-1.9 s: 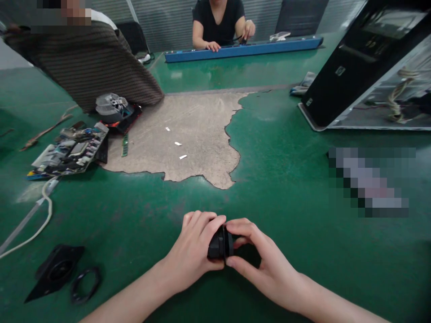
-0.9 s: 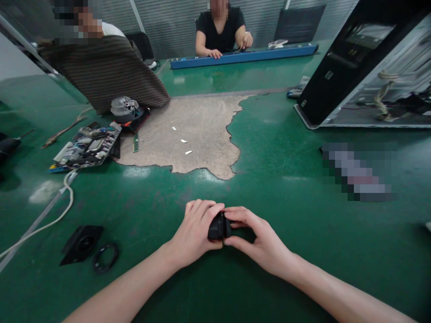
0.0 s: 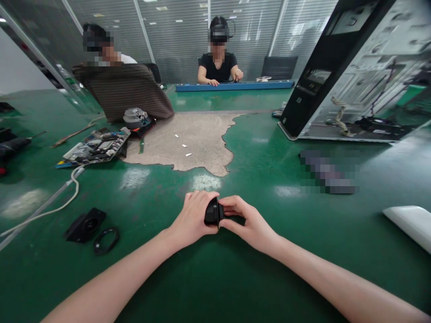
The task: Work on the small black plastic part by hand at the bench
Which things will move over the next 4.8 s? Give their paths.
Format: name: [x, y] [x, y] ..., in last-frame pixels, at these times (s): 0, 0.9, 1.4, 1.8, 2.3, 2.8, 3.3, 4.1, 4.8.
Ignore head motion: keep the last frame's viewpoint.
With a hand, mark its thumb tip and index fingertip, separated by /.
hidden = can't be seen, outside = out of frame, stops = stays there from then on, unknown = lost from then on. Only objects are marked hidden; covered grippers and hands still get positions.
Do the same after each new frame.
left hand: [214, 222]/[219, 197] [223, 228]/[223, 203] [223, 228]/[224, 202] [221, 227]/[223, 201] [222, 225]/[222, 199] [219, 223]/[220, 197] [219, 221]/[221, 197] [223, 225]/[224, 198] [223, 224]/[224, 199]

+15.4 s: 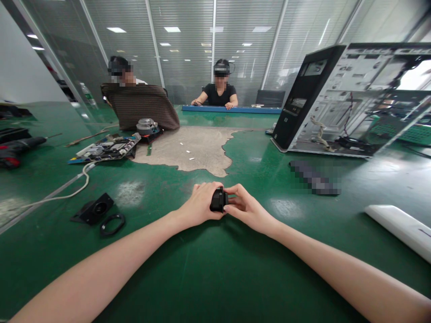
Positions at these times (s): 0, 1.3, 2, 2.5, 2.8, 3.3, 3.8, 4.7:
right hand: [226, 209]/[225, 195] [226, 208]/[226, 196] [226, 203]/[225, 192] [228, 203]/[229, 194] [227, 202]/[229, 192] [223, 206]/[224, 198] [223, 205]/[222, 199] [227, 199]/[225, 199]

